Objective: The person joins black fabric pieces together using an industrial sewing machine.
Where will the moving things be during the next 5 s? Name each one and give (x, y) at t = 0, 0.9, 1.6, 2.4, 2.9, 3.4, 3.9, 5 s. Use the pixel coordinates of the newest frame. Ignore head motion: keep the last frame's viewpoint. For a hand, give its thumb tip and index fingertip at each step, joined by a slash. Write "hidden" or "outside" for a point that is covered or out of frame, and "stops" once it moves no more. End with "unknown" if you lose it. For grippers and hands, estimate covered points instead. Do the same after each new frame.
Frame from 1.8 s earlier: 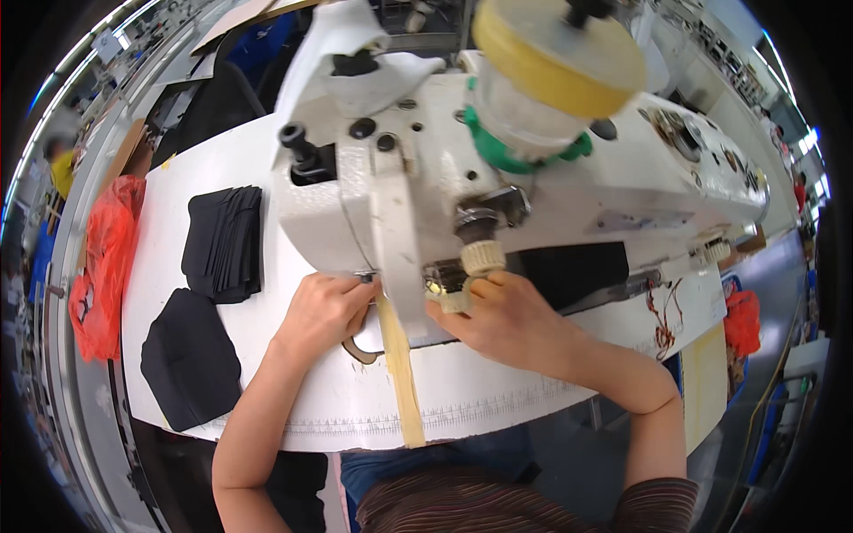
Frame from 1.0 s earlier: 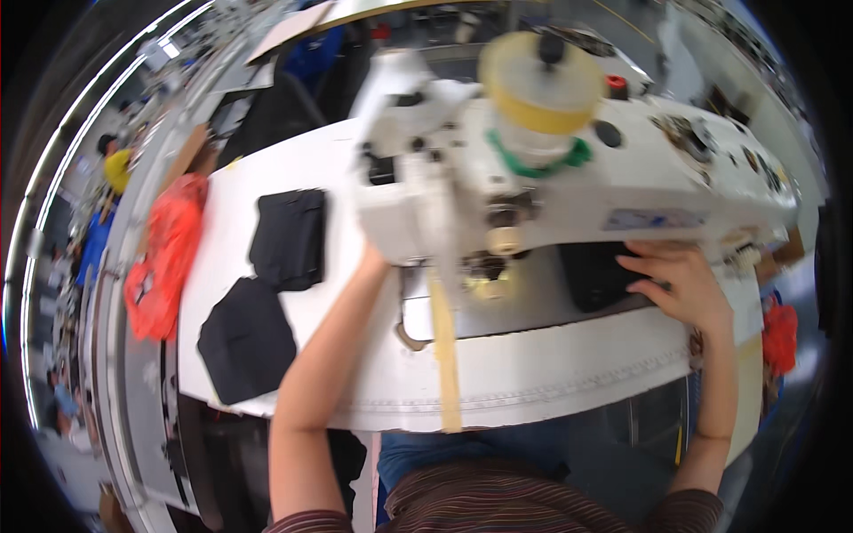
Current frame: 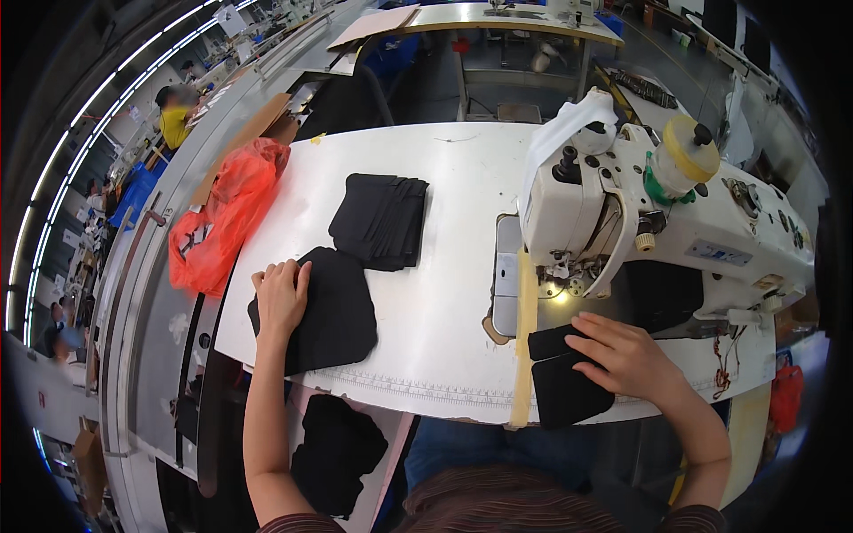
slit black fabric piece: (568, 374) (578, 351) (562, 344) (562, 345) (563, 338) (560, 352) (568, 349) (569, 349)
slit black fabric piece: hidden (375, 219) (481, 339) (467, 323) (467, 323) (470, 331) (496, 330) (500, 331)
left hand: (307, 263)/(296, 278) (357, 209)/(355, 205) (487, 305)/(491, 286) (540, 371)/(543, 328) (533, 366)/(553, 340) (484, 318)/(499, 299) (513, 294)/(523, 282) (523, 298)/(537, 283)
right hand: (578, 372)/(575, 346) (587, 324)/(574, 302) (569, 316)/(566, 311) (565, 312)/(569, 310) (567, 313)/(570, 307) (565, 308)/(567, 305) (561, 308)/(564, 305) (558, 305)/(566, 304)

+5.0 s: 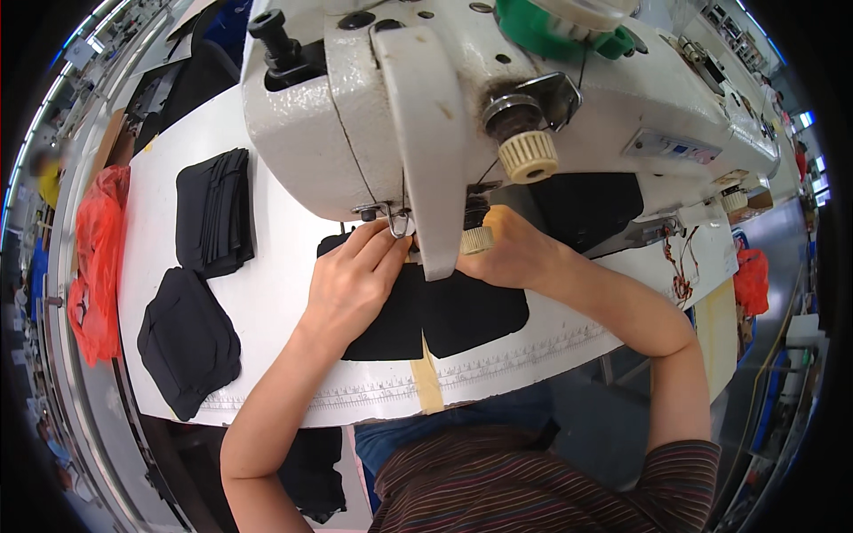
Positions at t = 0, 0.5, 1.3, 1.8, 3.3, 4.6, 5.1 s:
slit black fabric piece: (472, 302) (468, 302) (469, 299) (469, 286) (480, 246) (476, 247) (475, 238)
slit black fabric piece: (377, 304) (370, 304) (372, 303) (371, 285) (348, 258) (356, 257) (361, 244)
left hand: (394, 254)/(404, 232) (384, 253)/(391, 241) (378, 269)/(401, 250) (375, 255)/(394, 234) (358, 316)/(389, 264) (388, 268)/(398, 243) (389, 288)/(402, 253)
right hand: (442, 251)/(452, 247) (448, 261)/(449, 255) (445, 259)/(446, 253) (447, 252)/(442, 246) (444, 272)/(436, 251) (453, 271)/(440, 254) (457, 285)/(440, 266)

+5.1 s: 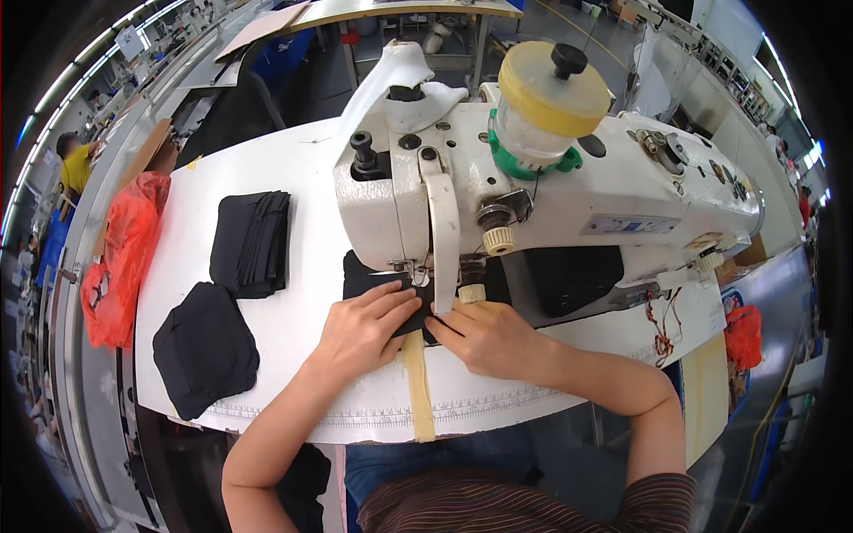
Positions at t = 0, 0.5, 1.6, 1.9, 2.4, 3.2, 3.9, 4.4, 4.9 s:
slit black fabric piece: (477, 293) (479, 285) (473, 268) hidden hidden hidden (327, 254) (234, 328) (229, 333)
slit black fabric piece: (380, 289) (379, 280) (366, 264) (356, 258) (354, 258) (306, 275) (266, 291) (179, 352) (180, 361)
slit black fabric piece: hidden hidden hidden hidden hidden (580, 278) (577, 280) (571, 280) (558, 290)
left hand: (399, 329)/(414, 300) (403, 322)/(418, 304) (391, 313)/(413, 299) (392, 305)/(414, 293) (396, 292)/(401, 285) (337, 226)/(331, 211) (238, 271)/(228, 279) (161, 337)/(160, 342) (159, 346)/(158, 356)
right hand: (459, 332)/(446, 314) (460, 328)/(447, 312) (454, 314)/(437, 302) (456, 308)/(441, 297) (498, 329)/(481, 315) (594, 289)/(588, 270) (602, 291)/(599, 268) (605, 284)/(600, 267) (600, 286)/(587, 272)

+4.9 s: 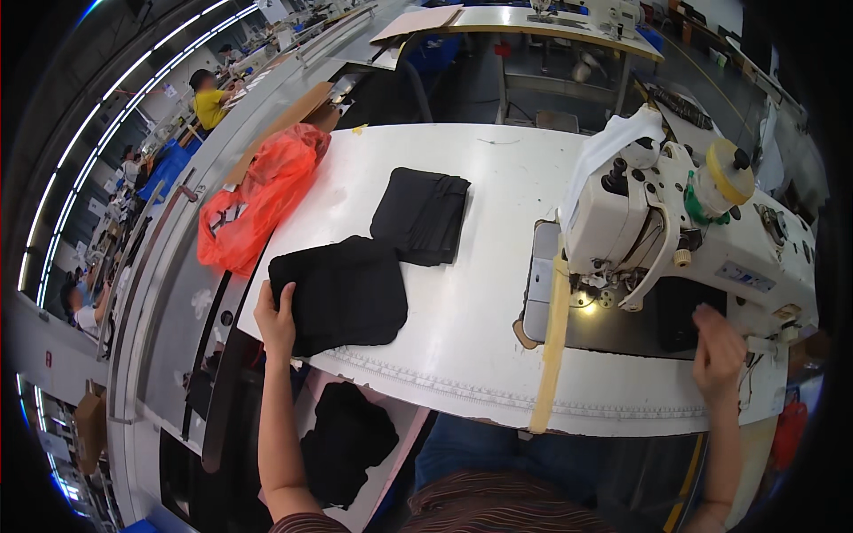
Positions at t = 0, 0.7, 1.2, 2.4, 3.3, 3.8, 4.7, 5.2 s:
slit black fabric piece: (368, 290) (446, 351) (444, 351) (541, 427) (539, 428) (540, 427) (555, 397) (477, 338)
slit black fabric piece: (307, 301) (371, 372) (369, 374) (489, 385) (490, 384) (490, 384) (479, 389) (395, 350)
slit black fabric piece: (688, 314) (618, 356) (618, 356) (618, 356) (618, 356) (618, 356) (618, 356) (625, 379)
metal thread snips: (726, 355) (726, 355) (730, 350) (555, 393) (555, 393) (560, 392) (710, 372) (721, 367)
left hand: (291, 281)/(284, 290) (369, 370)/(345, 347) (391, 360)/(376, 341) (521, 410)/(523, 400) (521, 409)/(522, 400) (524, 407)/(521, 399) (492, 386)/(459, 344) (381, 310)/(375, 305)
right hand: (704, 333)/(699, 317) (736, 374)/(743, 356) (739, 360)/(741, 346) (541, 404)/(562, 399) (542, 408)/(564, 404) (544, 406)/(564, 401) (701, 363)/(709, 368) (633, 364)/(626, 338)

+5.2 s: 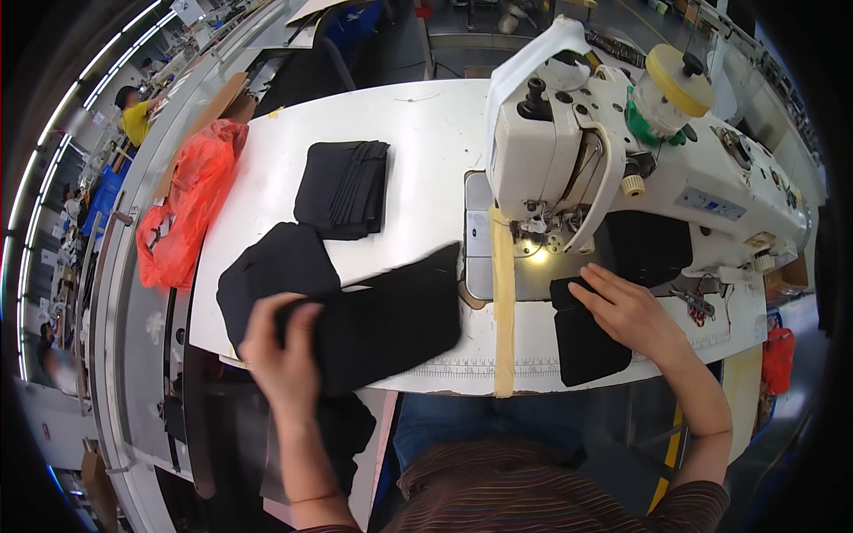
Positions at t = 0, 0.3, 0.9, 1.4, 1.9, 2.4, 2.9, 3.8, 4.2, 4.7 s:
slit black fabric piece: (416, 310) (294, 286) (305, 291) stops
slit black fabric piece: (333, 340) (232, 313) (244, 297) stops
slit black fabric piece: (589, 333) (595, 335) (608, 322) (597, 306) (591, 290) (588, 288) stops
slit black fabric piece: hidden hidden (330, 188) (445, 316) (425, 285) (466, 309) (463, 310) (465, 301) stops
left hand: (306, 301)/(300, 297) (207, 299)/(197, 300) (315, 185)/(317, 177) (464, 340)/(470, 317) (425, 263)/(445, 239) (487, 268)/(498, 258) (475, 270)/(488, 258) (480, 263)/(493, 256) stops
right hand: (595, 309)/(582, 284) (597, 309)/(577, 286) (586, 294)/(562, 277) (543, 277)/(539, 266) (537, 273)/(544, 272) (534, 270)/(539, 268) (537, 276)/(538, 267) (542, 273)/(514, 256) (538, 272)/(536, 265) (539, 270)/(518, 255)

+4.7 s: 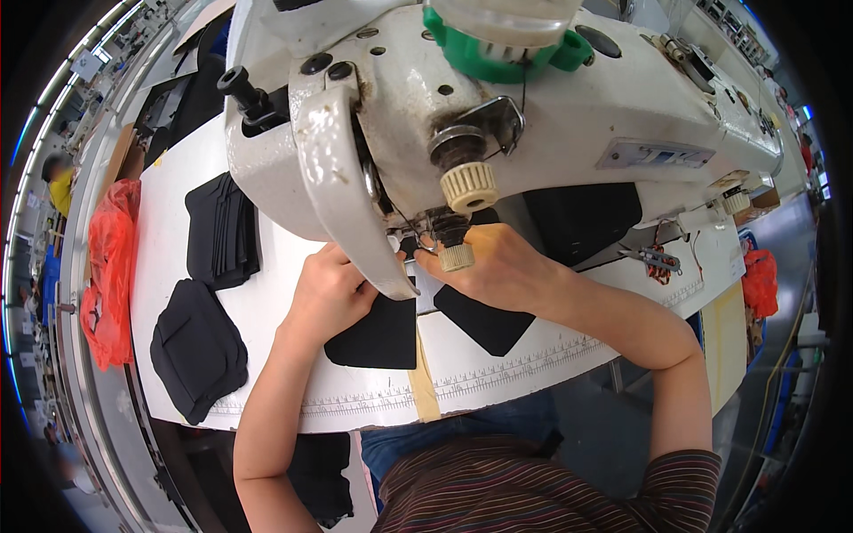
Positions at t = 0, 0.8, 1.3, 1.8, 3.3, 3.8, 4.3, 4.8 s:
slit black fabric piece: (488, 296) (490, 296) (479, 287) (477, 251) (472, 259) (467, 266) (472, 259) (470, 245)
slit black fabric piece: (373, 317) (376, 309) (368, 290) (367, 285) (354, 269) (353, 272) (354, 265) (357, 257)
left hand: (378, 267)/(392, 256) (372, 283)/(403, 260) (373, 265)/(388, 247) (354, 251)/(363, 237) (379, 302)/(390, 266) (390, 287)/(399, 255) stops
right hand: (449, 265)/(418, 255) (452, 265)/(451, 262) (475, 286)/(445, 273) (458, 286)/(434, 257) (449, 285)/(432, 265) (458, 284)/(446, 273) (454, 278)/(443, 267) (457, 292)/(433, 271)

